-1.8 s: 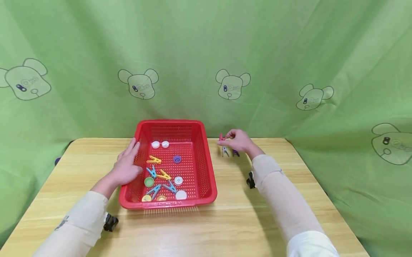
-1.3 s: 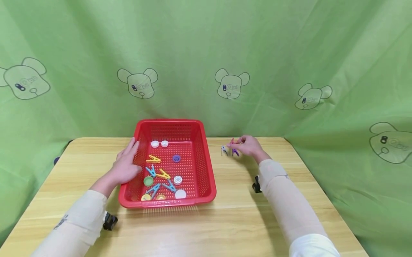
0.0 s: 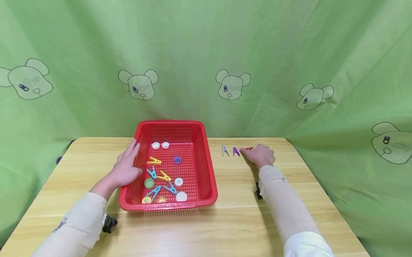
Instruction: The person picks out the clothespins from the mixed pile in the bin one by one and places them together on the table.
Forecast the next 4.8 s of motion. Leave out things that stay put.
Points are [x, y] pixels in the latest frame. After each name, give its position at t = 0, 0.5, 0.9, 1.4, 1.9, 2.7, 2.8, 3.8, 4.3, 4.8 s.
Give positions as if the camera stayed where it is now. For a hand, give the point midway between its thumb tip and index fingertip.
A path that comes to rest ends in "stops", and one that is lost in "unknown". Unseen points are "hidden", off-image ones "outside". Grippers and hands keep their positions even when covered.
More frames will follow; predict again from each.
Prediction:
right hand: [257, 152] [259, 147] [260, 152] [258, 154] [256, 154] [242, 132] [239, 130] [186, 127] [172, 138] [168, 146]

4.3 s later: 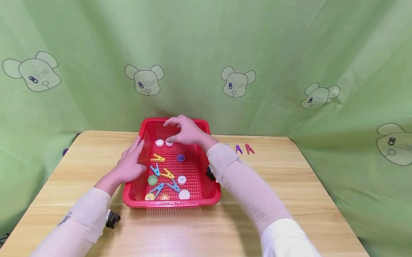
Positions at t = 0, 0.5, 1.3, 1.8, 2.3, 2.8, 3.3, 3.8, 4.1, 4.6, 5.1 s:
yellow clothespin: [158, 158] [158, 158] [158, 158] [158, 158] [158, 158] [158, 158] [158, 156] [157, 152] [159, 150] [165, 143] [177, 135]
right hand: [177, 134] [172, 143] [171, 152] [170, 156] [169, 157] [168, 158] [169, 157] [170, 152] [171, 150] [177, 144] [188, 137]

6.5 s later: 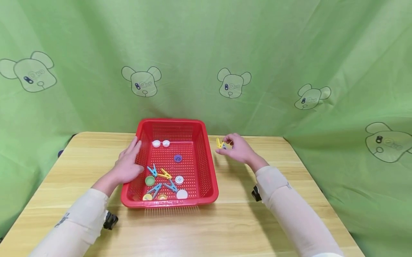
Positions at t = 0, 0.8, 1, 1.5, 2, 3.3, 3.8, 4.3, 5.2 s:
yellow clothespin: [221, 144] [228, 158] [228, 160] stops
right hand: [230, 147] [237, 160] [237, 162] [236, 165] [234, 161] [238, 166] [237, 164] [228, 147] [193, 137]

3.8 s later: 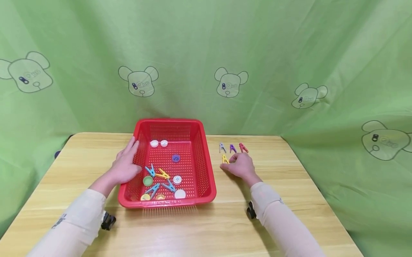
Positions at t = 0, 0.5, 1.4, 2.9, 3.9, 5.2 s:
right hand: [235, 163] [226, 146] [191, 137] [165, 155] [165, 168] [163, 171]

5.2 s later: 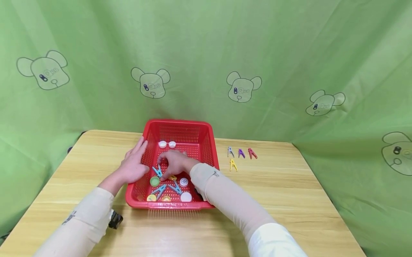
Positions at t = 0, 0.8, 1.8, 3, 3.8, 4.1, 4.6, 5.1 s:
light blue clothespin: [158, 171] [156, 172] [160, 160] [185, 147] [210, 149] [218, 152] [228, 157] [238, 164]
right hand: [170, 170] [169, 171] [173, 160] [198, 148] [222, 151] [230, 154] [239, 160] [249, 167]

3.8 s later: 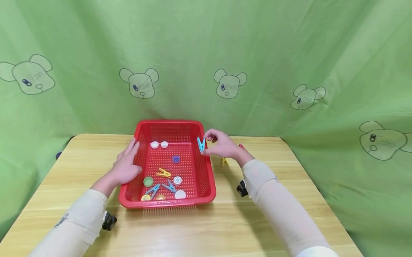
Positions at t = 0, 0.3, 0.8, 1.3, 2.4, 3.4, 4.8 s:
light blue clothespin: [202, 144] [209, 147] [219, 151] [229, 157] [236, 164] [236, 165] [236, 161]
right hand: [213, 146] [221, 148] [230, 154] [239, 159] [246, 165] stops

